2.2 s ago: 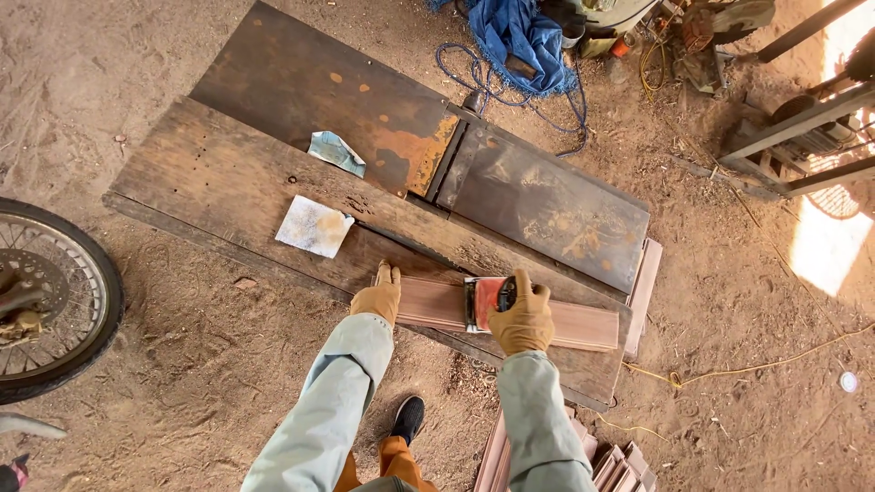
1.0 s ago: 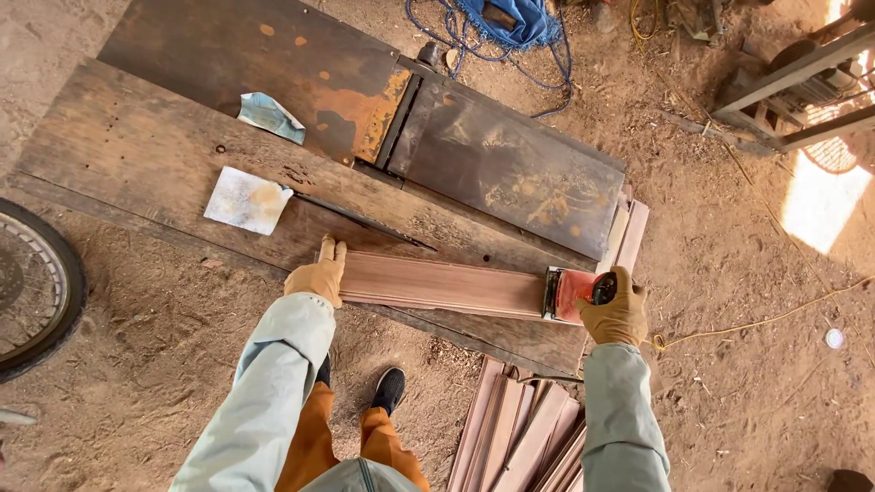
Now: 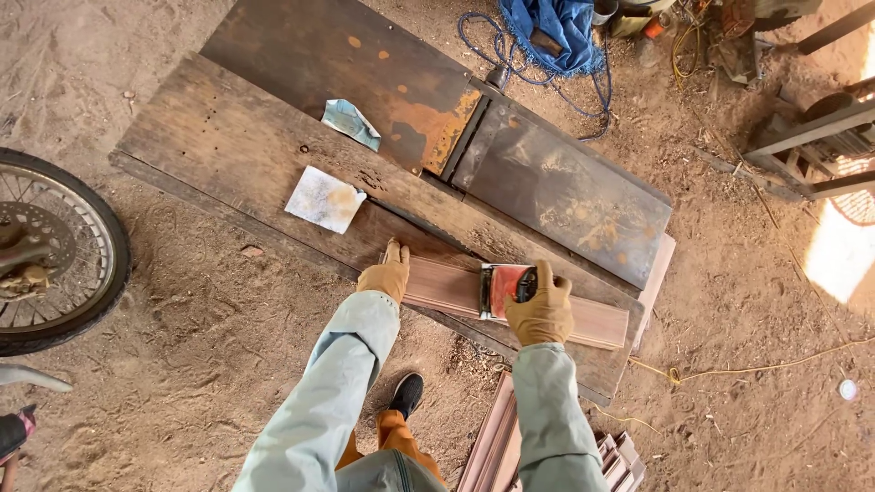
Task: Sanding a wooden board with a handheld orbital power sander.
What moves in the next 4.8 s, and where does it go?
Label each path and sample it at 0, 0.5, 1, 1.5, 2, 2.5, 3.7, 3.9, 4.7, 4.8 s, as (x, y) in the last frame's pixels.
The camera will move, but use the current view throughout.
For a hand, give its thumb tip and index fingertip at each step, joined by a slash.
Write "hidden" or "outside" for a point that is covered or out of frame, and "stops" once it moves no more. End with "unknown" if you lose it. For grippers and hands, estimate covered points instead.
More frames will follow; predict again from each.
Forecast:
red and black orbital sander: (509, 291) (468, 283) (579, 302) (626, 313) (622, 315) (613, 312) (533, 300) (518, 299) (463, 288) (465, 290)
left hand: (391, 283)/(400, 247) (386, 285)/(396, 243) (390, 286)/(397, 240) (396, 291)/(400, 241) (394, 292)/(398, 242) (364, 273)/(392, 253) (368, 279)/(393, 254) (369, 275)/(395, 252) (405, 306)/(411, 245) (384, 287)/(406, 245)
right hand: (507, 291)/(535, 259) (467, 284)/(488, 254) (579, 306)/(612, 281) (630, 321)/(664, 295) (623, 320)/(659, 296) (613, 318)/(648, 295) (532, 304)/(565, 275) (516, 302)/(548, 273) (463, 295)/(494, 261) (463, 295)/(495, 264)

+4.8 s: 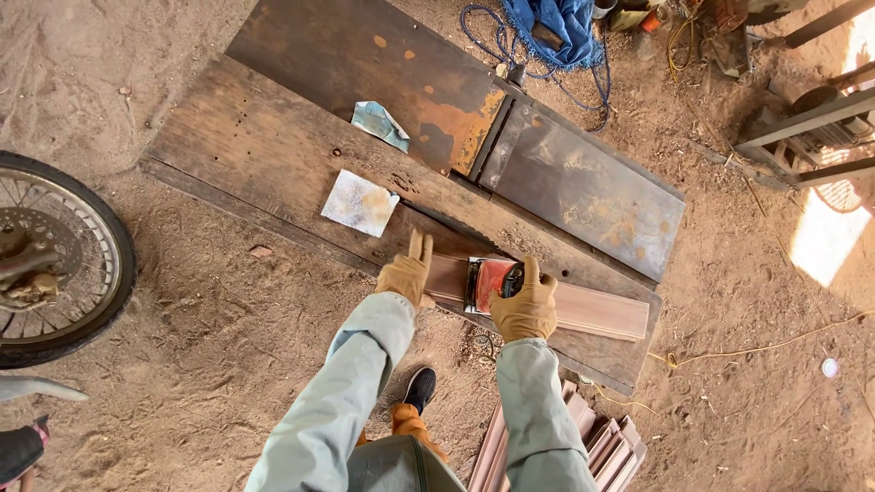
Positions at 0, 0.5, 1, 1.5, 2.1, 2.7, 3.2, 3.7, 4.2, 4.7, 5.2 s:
red and black orbital sander: (494, 284) (477, 278) (498, 283) (588, 301) (640, 309) (621, 303) (574, 292) (519, 287) (467, 277) (459, 274) (455, 273)
left hand: (402, 284)/(425, 241) (413, 307)/(420, 242) (414, 303)/(412, 245) (398, 285)/(407, 243) (404, 296)/(405, 237) (402, 288)/(407, 237) (411, 297)/(409, 235) (412, 302)/(411, 239) (402, 272)/(418, 243) (418, 304)/(407, 262) (419, 307)/(411, 268)
right hand: (492, 290)/(523, 257) (477, 286)/(504, 250) (496, 292)/(526, 255) (588, 308)/(622, 283) (643, 315)/(679, 290) (621, 309)/(654, 281) (574, 295)/(604, 264) (520, 295)/(543, 259) (466, 283)/(492, 244) (458, 283)/(487, 247) (453, 281)/(482, 247)

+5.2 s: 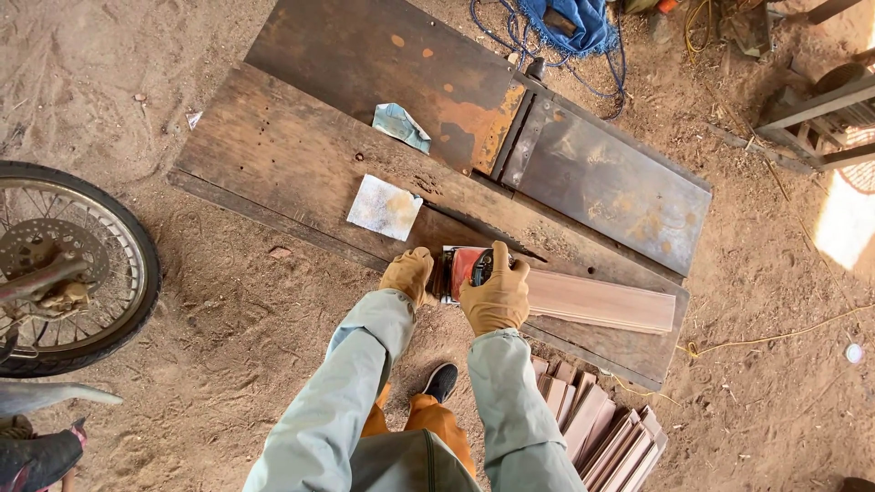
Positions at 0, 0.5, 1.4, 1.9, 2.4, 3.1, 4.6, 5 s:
red and black orbital sander: (468, 273) (511, 282) (620, 292) (655, 300) (629, 295) (573, 288) (606, 292) (566, 288)
left hand: (431, 305)/(421, 267) (432, 309)/(435, 233) (427, 297)/(427, 239) (435, 308)/(428, 242) stops
right hand: (465, 281)/(494, 246) (511, 289)/(539, 255) (619, 298)/(651, 270) (656, 307)/(686, 284) (628, 302)/(661, 275) (569, 289)/(597, 265) (606, 297)/(639, 268) (566, 291)/(595, 261)

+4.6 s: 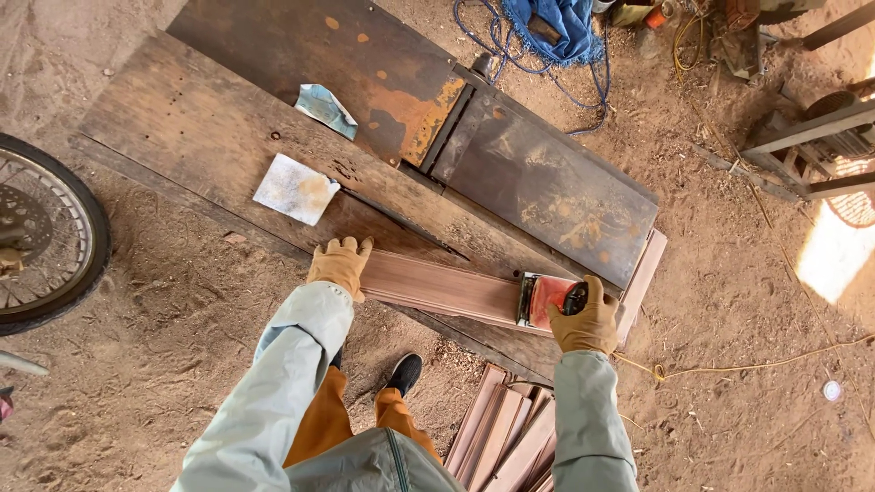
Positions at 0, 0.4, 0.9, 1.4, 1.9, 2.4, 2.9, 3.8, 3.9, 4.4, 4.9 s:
red and black orbital sander: (550, 301) (502, 291) (437, 284) (424, 279) (535, 296) (596, 311) (587, 313) (492, 294) (478, 291) (420, 280) (378, 267)
left hand: (363, 303)/(369, 237) (361, 304)/(368, 237) (360, 306)/(368, 239) (363, 302)/(369, 238) (366, 302)/(371, 235) (367, 302)/(372, 235) (368, 304)/(372, 237) (353, 298)/(351, 273) (355, 295)/(352, 274) (365, 297)/(358, 293) (369, 298)/(371, 293)
right hand: (550, 305)/(586, 278) (501, 294)/(534, 266) (439, 288)/(463, 256) (424, 284)/(448, 253) (534, 302)/(569, 275) (597, 315)/(636, 293) (583, 317)/(622, 295) (491, 296)/(524, 267) (477, 294)/(508, 265) (419, 285)/(447, 254) (376, 273)/(404, 239)

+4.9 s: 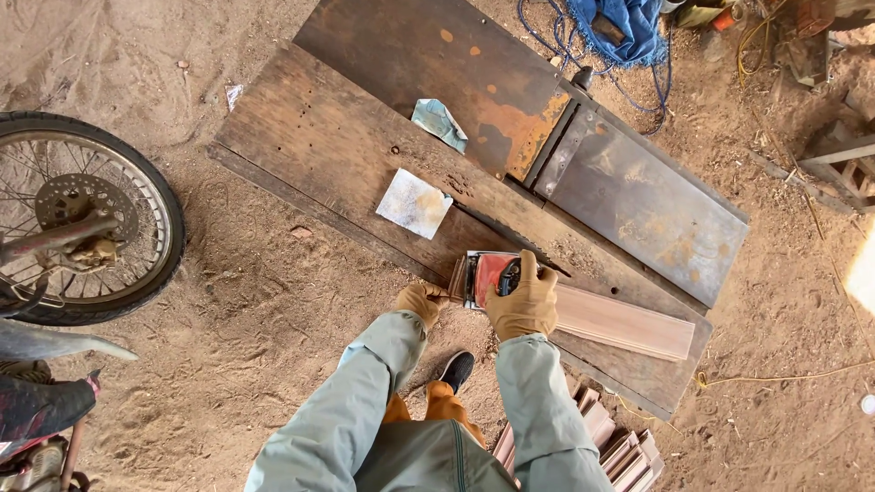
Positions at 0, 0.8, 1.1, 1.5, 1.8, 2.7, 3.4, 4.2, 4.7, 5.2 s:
red and black orbital sander: (492, 279) (517, 286) (567, 299) (622, 311) (662, 322) (656, 316) (578, 301) (479, 287) (462, 287) (567, 295)
left hand: (448, 301)/(448, 296) (438, 298)/(434, 301) (436, 293)/(431, 298) (424, 292)/(421, 296) (417, 289)/(416, 292) (413, 288)/(412, 287) (412, 301)/(410, 289) (428, 306)/(413, 304) (419, 304)/(419, 306) (420, 289)/(419, 292)
right hand: (490, 284)/(521, 252) (516, 292)/(548, 262) (566, 301)/(601, 280) (623, 315)/(665, 294) (661, 330)/(702, 308) (655, 322)/(693, 301) (576, 305)/(608, 275) (474, 296)/(506, 261) (455, 298)/(481, 263) (567, 297)/(601, 276)

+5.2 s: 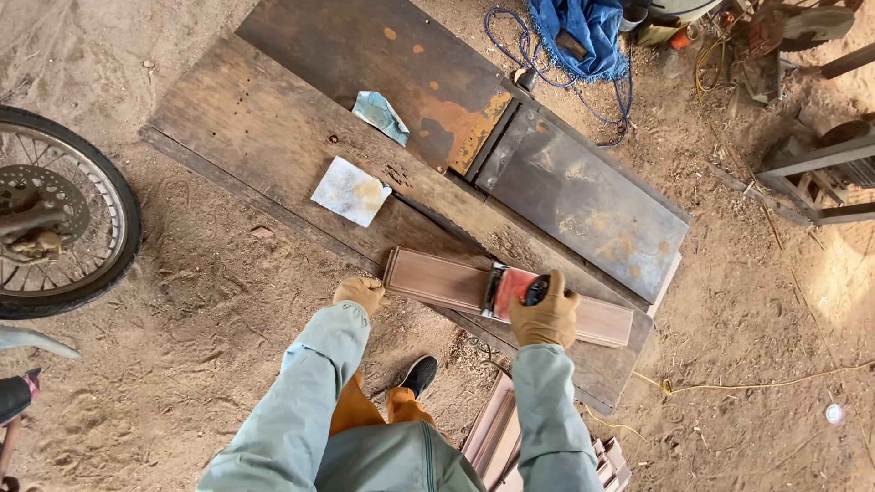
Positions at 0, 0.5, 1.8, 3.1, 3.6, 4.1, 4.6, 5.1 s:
red and black orbital sander: (514, 292) (594, 305) (603, 308) (477, 292) (430, 282) (413, 274) (466, 282) (540, 296)
left hand: (383, 291)/(383, 295) (366, 299)/(368, 292) (371, 293)/(372, 290) (401, 307)/(394, 307) (400, 301)/(407, 287) (398, 303)/(409, 295) (390, 293)/(397, 288) (382, 288)/(383, 284)
right hand: (515, 294)/(546, 273) (596, 310)/(633, 289) (602, 312)/(637, 289) (476, 295)/(504, 267) (428, 285)/(458, 255) (410, 284)/(439, 250) (466, 282)/(495, 260) (539, 296)/(575, 275)

